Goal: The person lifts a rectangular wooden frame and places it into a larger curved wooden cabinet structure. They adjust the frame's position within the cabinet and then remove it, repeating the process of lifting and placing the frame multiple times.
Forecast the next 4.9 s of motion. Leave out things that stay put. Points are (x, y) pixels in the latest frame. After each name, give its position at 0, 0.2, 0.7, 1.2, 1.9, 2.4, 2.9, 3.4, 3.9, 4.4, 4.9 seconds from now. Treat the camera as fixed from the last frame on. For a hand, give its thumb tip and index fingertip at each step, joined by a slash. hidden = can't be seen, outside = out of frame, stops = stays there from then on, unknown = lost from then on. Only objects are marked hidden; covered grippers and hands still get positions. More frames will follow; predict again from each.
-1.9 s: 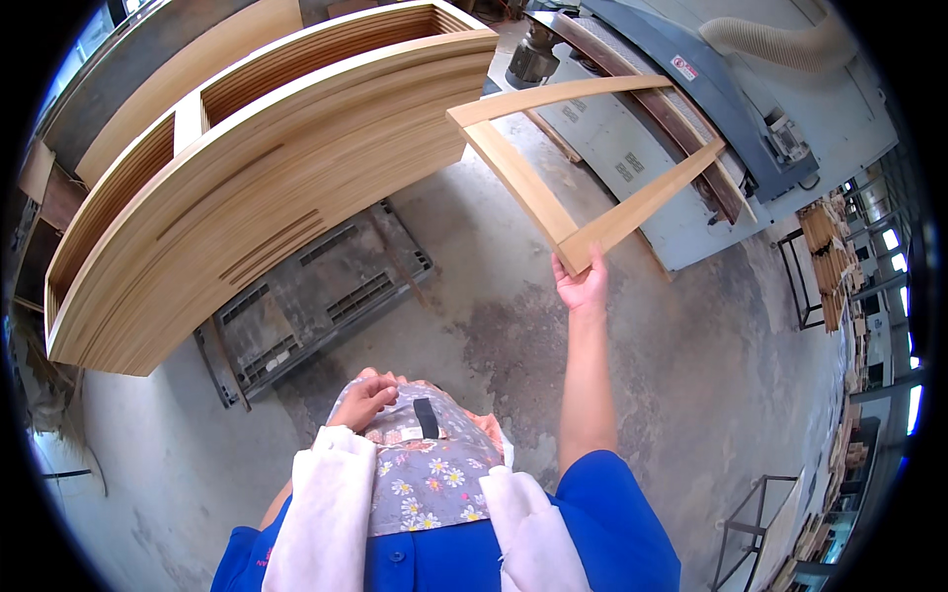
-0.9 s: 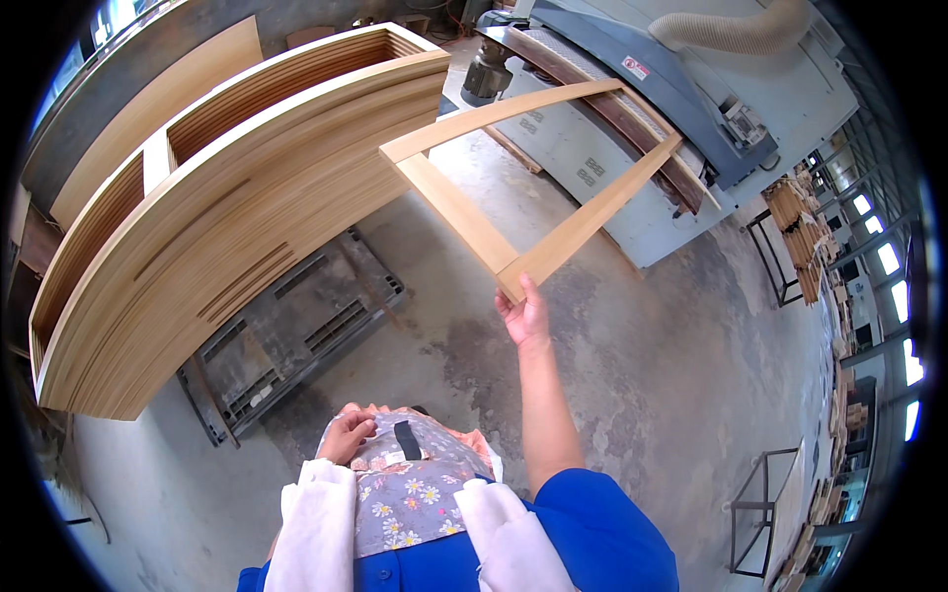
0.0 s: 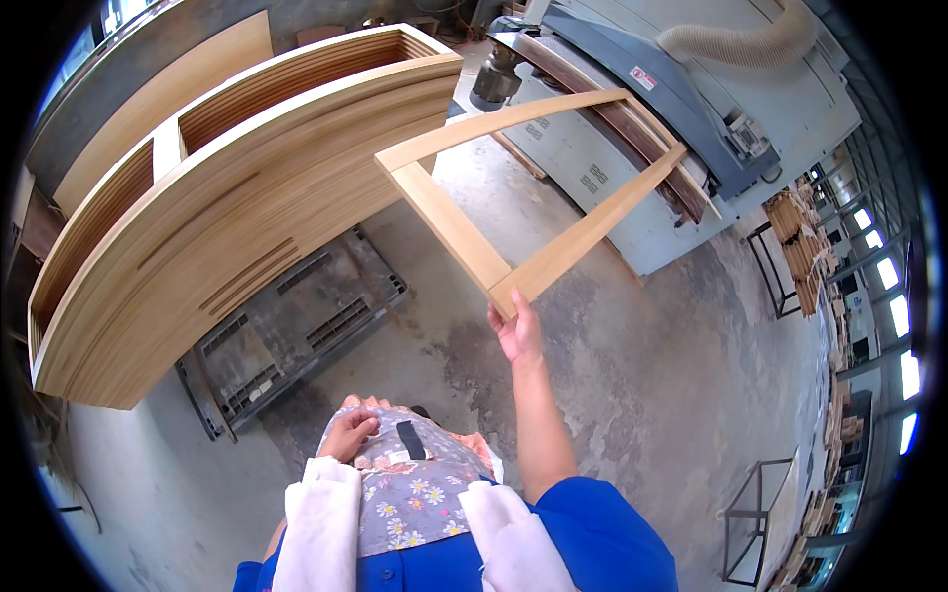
rectangular wooden door frame: (600, 223) (592, 234) (577, 239) (561, 253) (551, 263) (538, 274) (523, 284) (538, 269) (550, 270) (544, 276) (532, 282)
left hand: (374, 422)/(378, 419) (386, 422)/(389, 421) (391, 420)/(394, 420) (367, 389)/(367, 398) (302, 574)/(322, 562) outside outside (308, 373)/(320, 378) (374, 361)/(392, 359) (369, 380)/(377, 373) (354, 389)/(365, 380)
right hand: (518, 291)/(509, 288) (518, 295)/(507, 291) (510, 305)/(502, 301) (504, 312)/(493, 307) (491, 326)/(479, 322) (478, 334)/(467, 330) (464, 347)/(454, 341) (437, 368)/(424, 362) (409, 384)/(395, 387) (387, 413)/(376, 410) (402, 400)/(390, 399)

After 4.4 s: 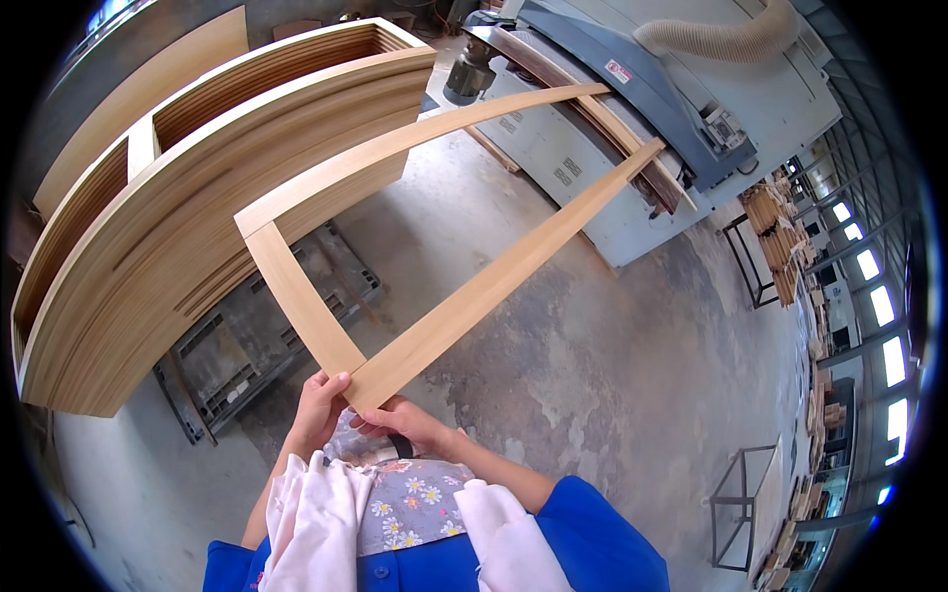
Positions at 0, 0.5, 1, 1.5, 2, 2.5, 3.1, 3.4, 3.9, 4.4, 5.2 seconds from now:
rectangular wooden door frame: (518, 263) (509, 270) (503, 280) (490, 288) (491, 290) (485, 296) (449, 332) (443, 336) (429, 351) (427, 356) (421, 362)
left hand: (346, 375)/(353, 369) (331, 385)/(341, 376) (359, 419)/(363, 400) (383, 438)/(383, 408) (383, 434)/(381, 405) (384, 430)/(378, 400) (382, 432)/(362, 396) (380, 422)/(357, 385) (367, 407)/(343, 376) stops
right hand: (366, 409)/(354, 406) (380, 395)/(367, 394) (381, 402)/(365, 402) (378, 388)/(367, 396) (369, 389)/(359, 397) (365, 388)/(355, 398) (377, 377)/(360, 381) (357, 378)/(347, 385) (335, 377)/(326, 378) stops

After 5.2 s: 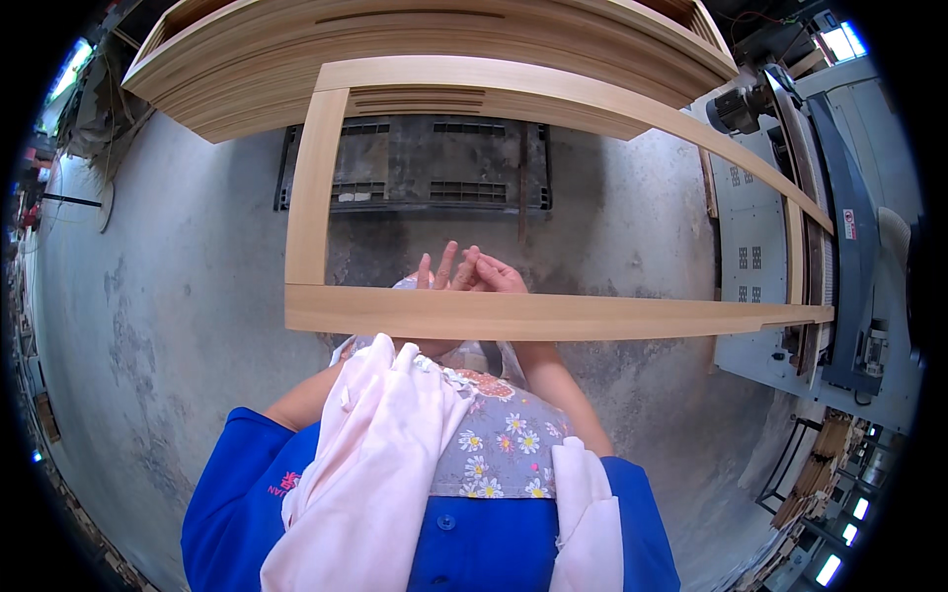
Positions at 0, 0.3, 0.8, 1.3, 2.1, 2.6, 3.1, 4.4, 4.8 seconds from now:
rectangular wooden door frame: (563, 317) (554, 318) (546, 317) (540, 319) (595, 318) (609, 300) (604, 318) (298, 31) outside
left hand: (482, 309)/(490, 270) (477, 316)/(487, 270) (476, 314)/(482, 269) (472, 313)/(484, 275) (475, 346)/(481, 278) (412, 301)/(436, 273) (230, 304)/(249, 279) (137, 105)/(143, 102) (154, 69)/(159, 72)
right hand: (481, 262)/(464, 255) (480, 263)/(465, 254) (482, 263)/(468, 260) (479, 266)/(467, 269) (511, 281)/(496, 272) (704, 357)/(704, 354) (729, 250)/(749, 250) outside outside

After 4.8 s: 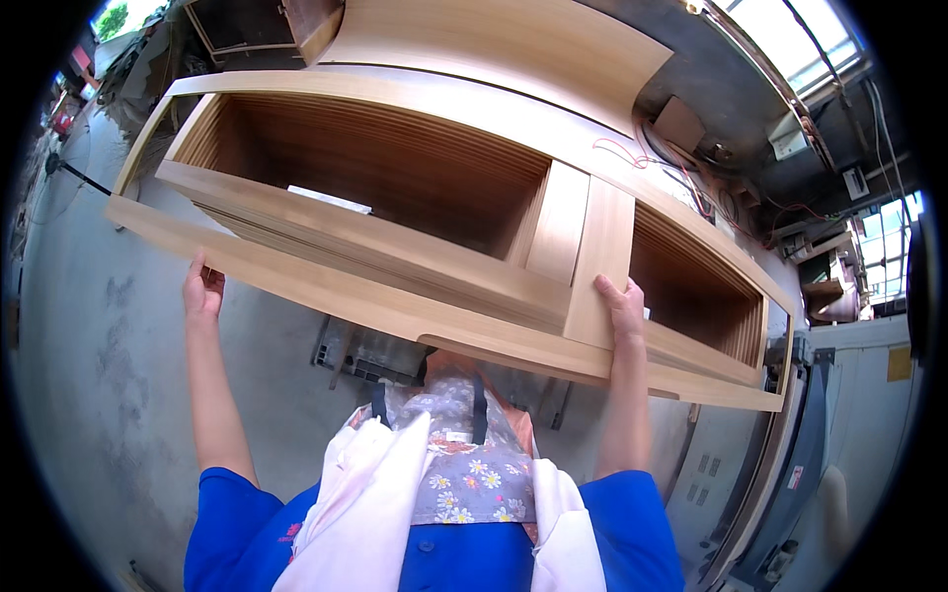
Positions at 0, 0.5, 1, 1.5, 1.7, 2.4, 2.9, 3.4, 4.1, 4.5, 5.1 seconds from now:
rectangular wooden door frame: (422, 318) (435, 266) (439, 257) (415, 266) (404, 270) (420, 274) (424, 275) (416, 274) (534, 422) stops
left hand: (200, 251)/(205, 248) (213, 228)/(216, 229) (235, 231)/(210, 227) (362, 279)/(380, 242) (368, 280)/(380, 256) (373, 277)/(382, 260) (371, 280)/(383, 259) (375, 275)/(386, 256) (494, 316)/(499, 282) (488, 331)/(501, 300) (481, 384)/(499, 363)
right hand: (598, 277)/(602, 273) (579, 245)/(584, 244) (592, 250)/(620, 253) (546, 269)/(607, 253) (551, 270)/(608, 252) (555, 270)/(607, 251) (547, 275)/(602, 249) (549, 279)/(602, 249) (492, 269)/(476, 277) (490, 284)/(475, 293) (489, 342)/(479, 353)

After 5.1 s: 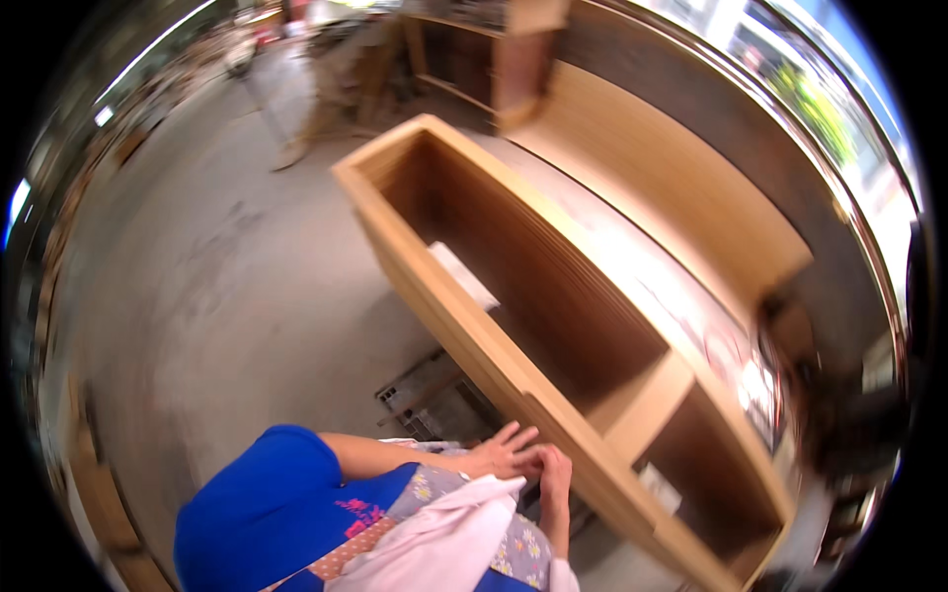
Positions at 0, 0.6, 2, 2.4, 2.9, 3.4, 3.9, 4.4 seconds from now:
left hand: (516, 478)/(540, 471) (430, 530)/(463, 530) (340, 570)/(357, 581) (357, 582)/(375, 591) (359, 591)/outside stops
right hand: (543, 451)/(531, 455) (471, 514)/(461, 512) (359, 579)/(355, 576) outside/(374, 589) outside outside stops

